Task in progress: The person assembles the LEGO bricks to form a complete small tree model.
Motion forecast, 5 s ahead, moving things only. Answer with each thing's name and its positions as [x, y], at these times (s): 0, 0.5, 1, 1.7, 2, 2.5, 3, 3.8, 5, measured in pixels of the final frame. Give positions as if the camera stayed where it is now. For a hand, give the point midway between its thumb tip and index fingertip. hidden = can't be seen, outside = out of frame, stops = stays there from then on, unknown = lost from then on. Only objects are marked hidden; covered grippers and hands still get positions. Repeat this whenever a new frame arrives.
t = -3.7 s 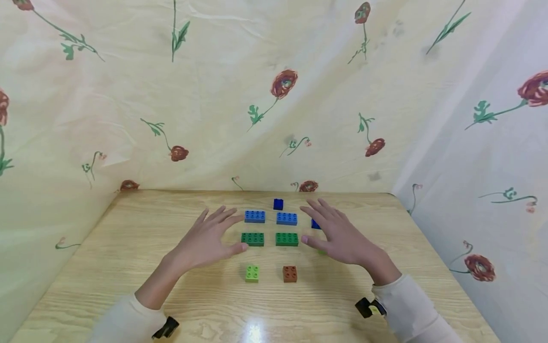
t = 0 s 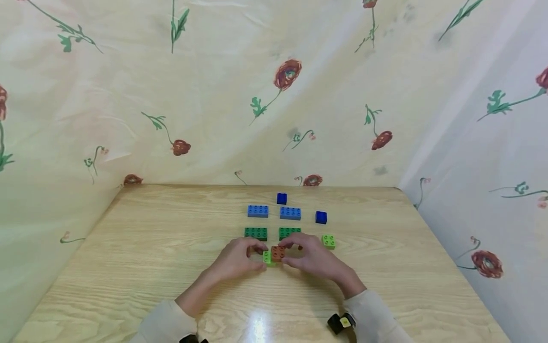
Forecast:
right hand: [287, 254] [282, 255] [280, 255] [279, 255] [279, 255] [280, 256] [281, 256] [296, 245] [340, 237]

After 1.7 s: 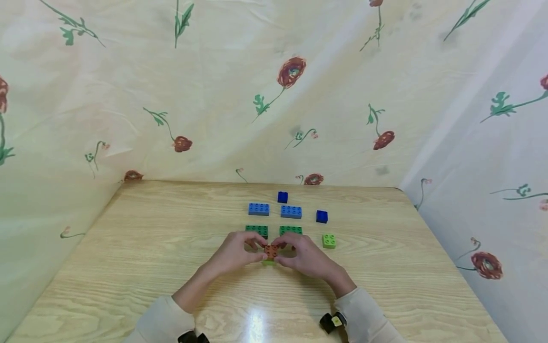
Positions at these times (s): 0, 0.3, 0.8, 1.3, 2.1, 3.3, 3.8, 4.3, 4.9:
lime green square brick: [329, 241] [329, 241] [329, 241] [329, 241] [329, 241] [329, 241] [330, 241] [329, 239] [319, 235]
right hand: [280, 254] [280, 254] [281, 254] [282, 255] [297, 244] [341, 236] [340, 240] [340, 238] [329, 235]

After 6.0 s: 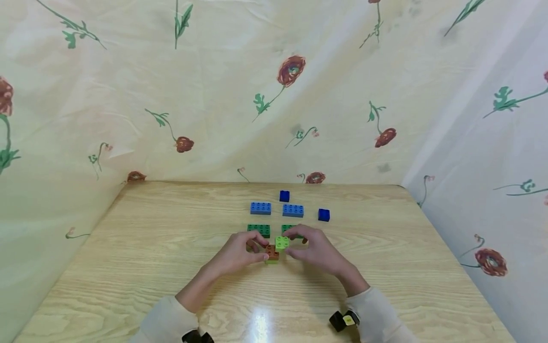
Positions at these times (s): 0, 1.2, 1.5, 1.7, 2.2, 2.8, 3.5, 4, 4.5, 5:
left hand: [277, 252] [278, 250] [279, 245] [279, 246] [279, 247] [278, 248] [279, 246] [274, 230] stops

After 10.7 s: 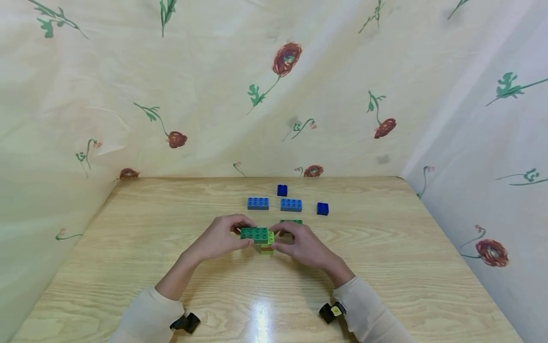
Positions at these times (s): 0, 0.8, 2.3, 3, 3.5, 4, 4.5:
dark green rectangular brick: [291, 222] [291, 222] [290, 225] [283, 228] stops
right hand: [279, 239] [304, 221] [301, 224] [294, 230] [293, 230] [288, 230] [283, 229]

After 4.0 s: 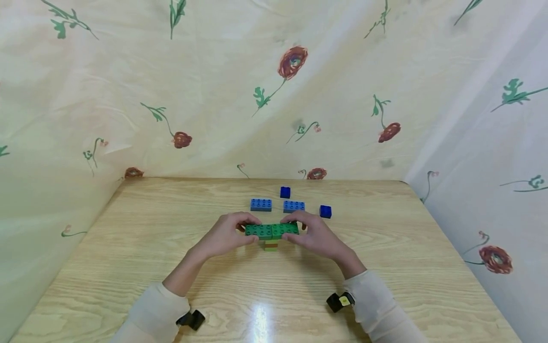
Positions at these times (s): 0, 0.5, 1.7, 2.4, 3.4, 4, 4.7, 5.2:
right hand: [291, 231] [286, 231] [284, 232] [285, 232] [301, 222] [318, 203] [311, 198] [307, 204]

